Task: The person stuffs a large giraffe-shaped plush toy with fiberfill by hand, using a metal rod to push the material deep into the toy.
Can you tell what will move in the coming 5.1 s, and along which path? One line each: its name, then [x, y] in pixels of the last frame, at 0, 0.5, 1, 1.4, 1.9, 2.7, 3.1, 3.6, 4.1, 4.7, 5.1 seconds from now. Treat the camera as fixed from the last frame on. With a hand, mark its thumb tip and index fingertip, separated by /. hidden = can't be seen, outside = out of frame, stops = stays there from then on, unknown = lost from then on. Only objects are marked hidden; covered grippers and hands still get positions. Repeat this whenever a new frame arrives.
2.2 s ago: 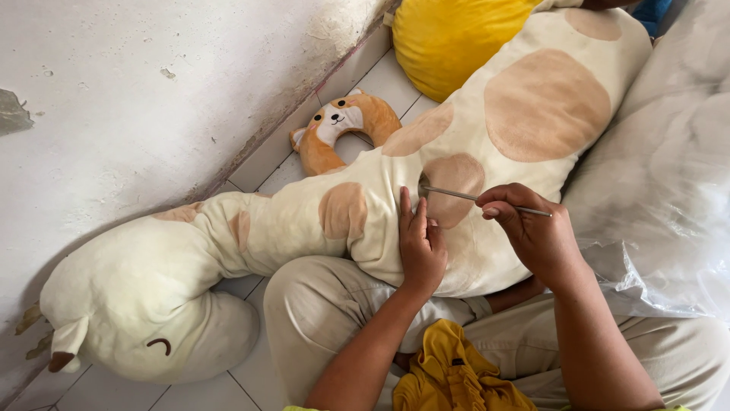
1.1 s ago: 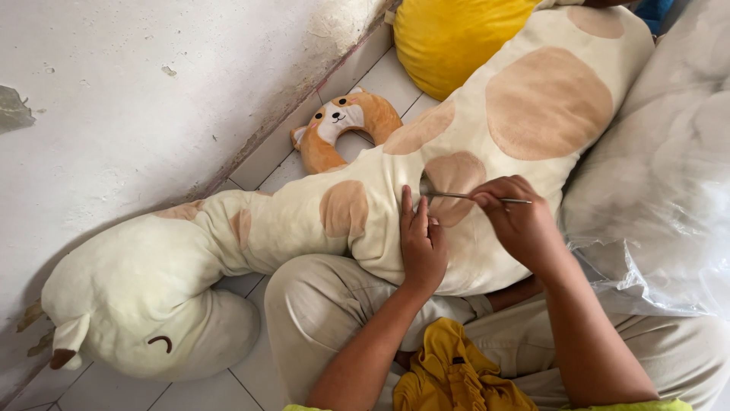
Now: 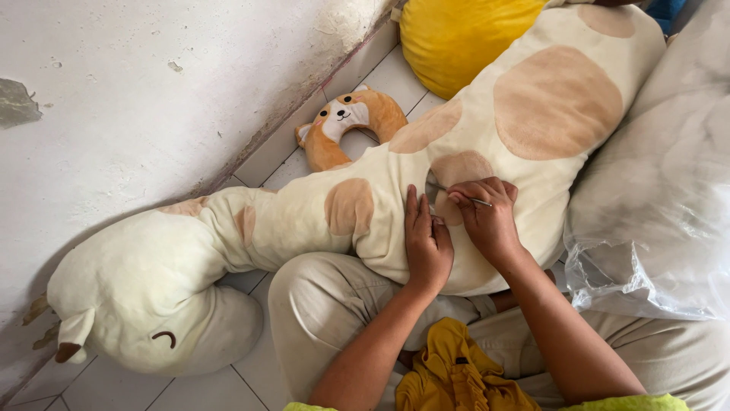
thin metal rod: [463, 196] [474, 201] [459, 206] [467, 205] [466, 193] [491, 190] [475, 187] [481, 186] [465, 198] [481, 198] [465, 197]
right hand: [448, 193]/[451, 194] [469, 196]/[469, 202] [443, 201]/[450, 207] [452, 200]/[457, 203] [456, 188]/[458, 191] [489, 184]/[484, 193] [466, 183]/[467, 186] [476, 183]/[476, 187] [455, 193]/[458, 196] [475, 192]/[473, 198] [458, 192]/[459, 197]

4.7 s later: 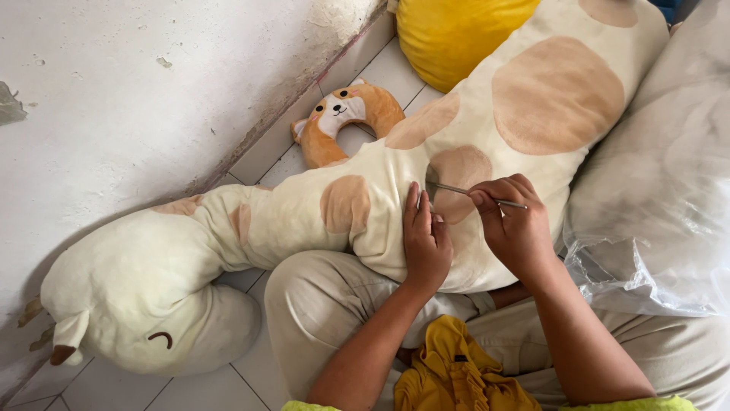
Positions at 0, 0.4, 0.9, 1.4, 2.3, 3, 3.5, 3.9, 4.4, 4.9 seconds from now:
thin metal rod: [479, 195] [463, 194] [464, 189] [476, 193] [481, 194] [469, 188] [468, 195] [466, 197] [471, 195] [458, 198]
right hand: [473, 188]/[471, 195] [456, 189]/[457, 194] [456, 182]/[459, 186] [469, 188]/[467, 195] [479, 181]/[477, 191] [457, 183]/[459, 184] [457, 187]/[458, 190] [453, 185]/[457, 191] [462, 187]/[461, 192] [447, 191]/[450, 196]

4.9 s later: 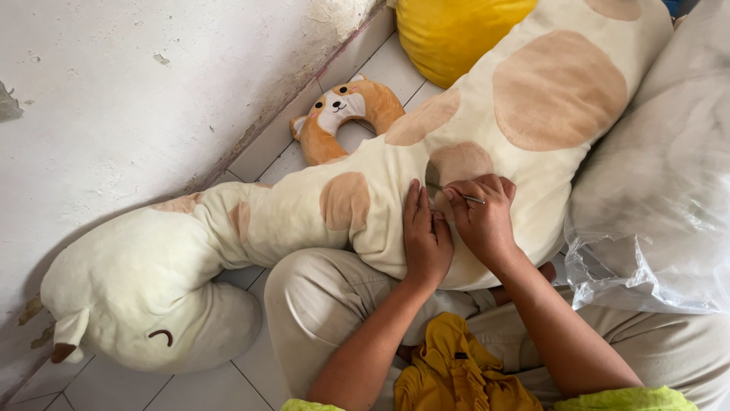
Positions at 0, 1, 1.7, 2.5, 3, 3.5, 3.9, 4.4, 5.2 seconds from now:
giraffe plush toy: [388, 200] [389, 201] [392, 203] [402, 198] [407, 193] [404, 186] [405, 196] [408, 195] [417, 205]
thin metal rod: [457, 194] [462, 198] [468, 193] [482, 197] [491, 217] [505, 188] [502, 188] [476, 203] [475, 212]
left hand: [436, 214]/[424, 186] [440, 217]/[426, 189] [448, 223]/[435, 196] [466, 234]/[466, 204] [481, 234]/[489, 219] [461, 206]/[467, 185] [432, 172]/[426, 168] [422, 177]/[423, 177] [443, 209]/[444, 213]
right hand: [446, 187]/[449, 192] [442, 194]/[448, 199] [453, 188]/[463, 194] [463, 193]/[464, 195] [471, 202]/[472, 207] [510, 188]/[492, 191] [497, 184]/[491, 190] [480, 224]/[471, 203] [483, 188]/[482, 184]

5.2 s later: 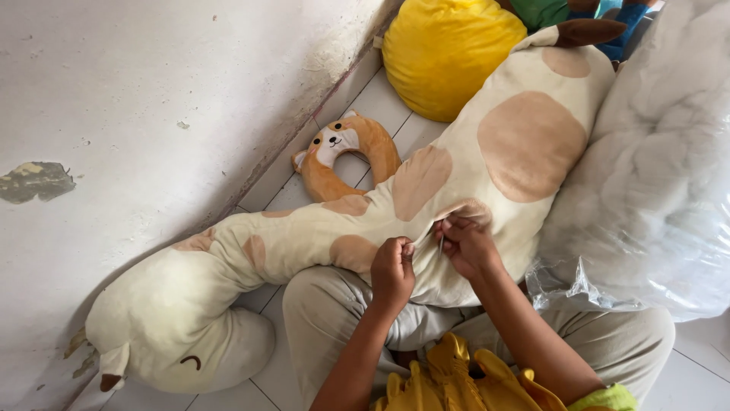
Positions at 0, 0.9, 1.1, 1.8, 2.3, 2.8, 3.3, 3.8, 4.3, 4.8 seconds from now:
thin metal rod: [441, 241] [432, 271] [429, 271] [445, 228] [453, 234] [465, 220] [463, 226] [449, 252] [459, 221] [462, 226]
left hand: [411, 245]/[412, 248] [427, 206]/[426, 190] [434, 195]/[436, 194] [448, 208]/[453, 209] [445, 208]/[453, 209] [447, 212]/[454, 215] [444, 210]/[452, 210] [443, 211]/[452, 209] [458, 216]/[455, 216] [453, 215]/[453, 214]
right hand: [446, 222]/[446, 218] [430, 282]/[428, 275] [427, 286]/[424, 279] [451, 223]/[451, 226] [454, 248]/[451, 258] [475, 209]/[471, 217] [473, 226]/[468, 234] [460, 246]/[448, 254] [474, 207]/[468, 223] [480, 212]/[471, 227]

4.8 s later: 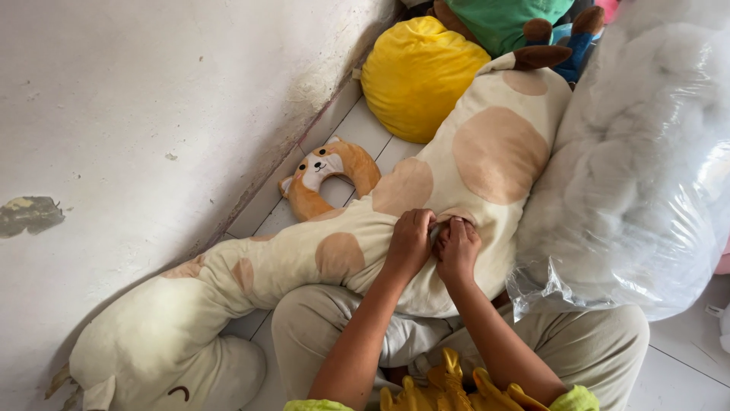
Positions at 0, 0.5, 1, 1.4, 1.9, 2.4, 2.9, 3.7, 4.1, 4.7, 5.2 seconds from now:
giraffe plush toy: [383, 244] [379, 244] [371, 247] [364, 255] [366, 258] [364, 255] [364, 249] stops
thin metal rod: [441, 231] [448, 222] [438, 243] [438, 232] [411, 243] [413, 245] hidden hidden hidden [408, 221] [404, 224]
left hand: [432, 220]/[432, 220] [428, 218]/[430, 219] [394, 232]/[380, 226] [373, 239]/[371, 235] [374, 247]/[375, 242] [368, 242]/[370, 237] [369, 229]/[372, 225] [368, 234]/[372, 228] [370, 234]/[373, 228] [367, 235]/[369, 230] [385, 240]/[389, 235]
right hand: [457, 216]/[450, 230] [455, 211]/[446, 216] [439, 240]/[436, 246] [469, 237]/[460, 233] [428, 248]/[416, 248] [436, 244]/[421, 243] [403, 235]/[402, 241] [416, 225]/[413, 231] [405, 229]/[400, 227] [425, 225]/[421, 223] [411, 226]/[406, 229]

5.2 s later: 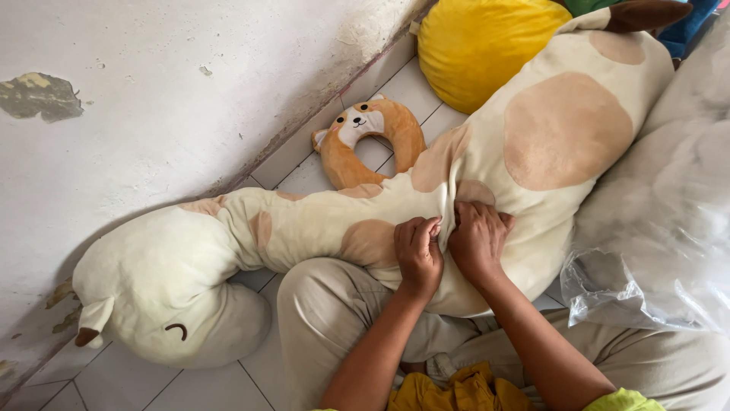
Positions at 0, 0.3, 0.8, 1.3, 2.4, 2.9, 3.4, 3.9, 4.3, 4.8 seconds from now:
thin metal rod: [458, 207] [454, 209] [449, 212] [447, 223] [464, 221] [448, 219] [477, 218] [479, 214] [466, 215] [453, 230]
left hand: [436, 223]/[441, 218] [429, 220]/[434, 214] [404, 210]/[410, 205] [406, 210]/[411, 205] [406, 210]/[410, 203] [409, 210]/[413, 203] [414, 208]/[410, 195] [425, 208]/[418, 201] [427, 213]/[426, 209] [427, 214]/[425, 208]
right hand: [463, 211]/[456, 213] [451, 215]/[446, 217] [464, 216]/[457, 213] [457, 224]/[452, 221] [487, 223]/[475, 222] [468, 224]/[455, 220] [528, 232]/[495, 219] [488, 227]/[481, 220] [472, 216]/[465, 216] [452, 228]/[442, 227]

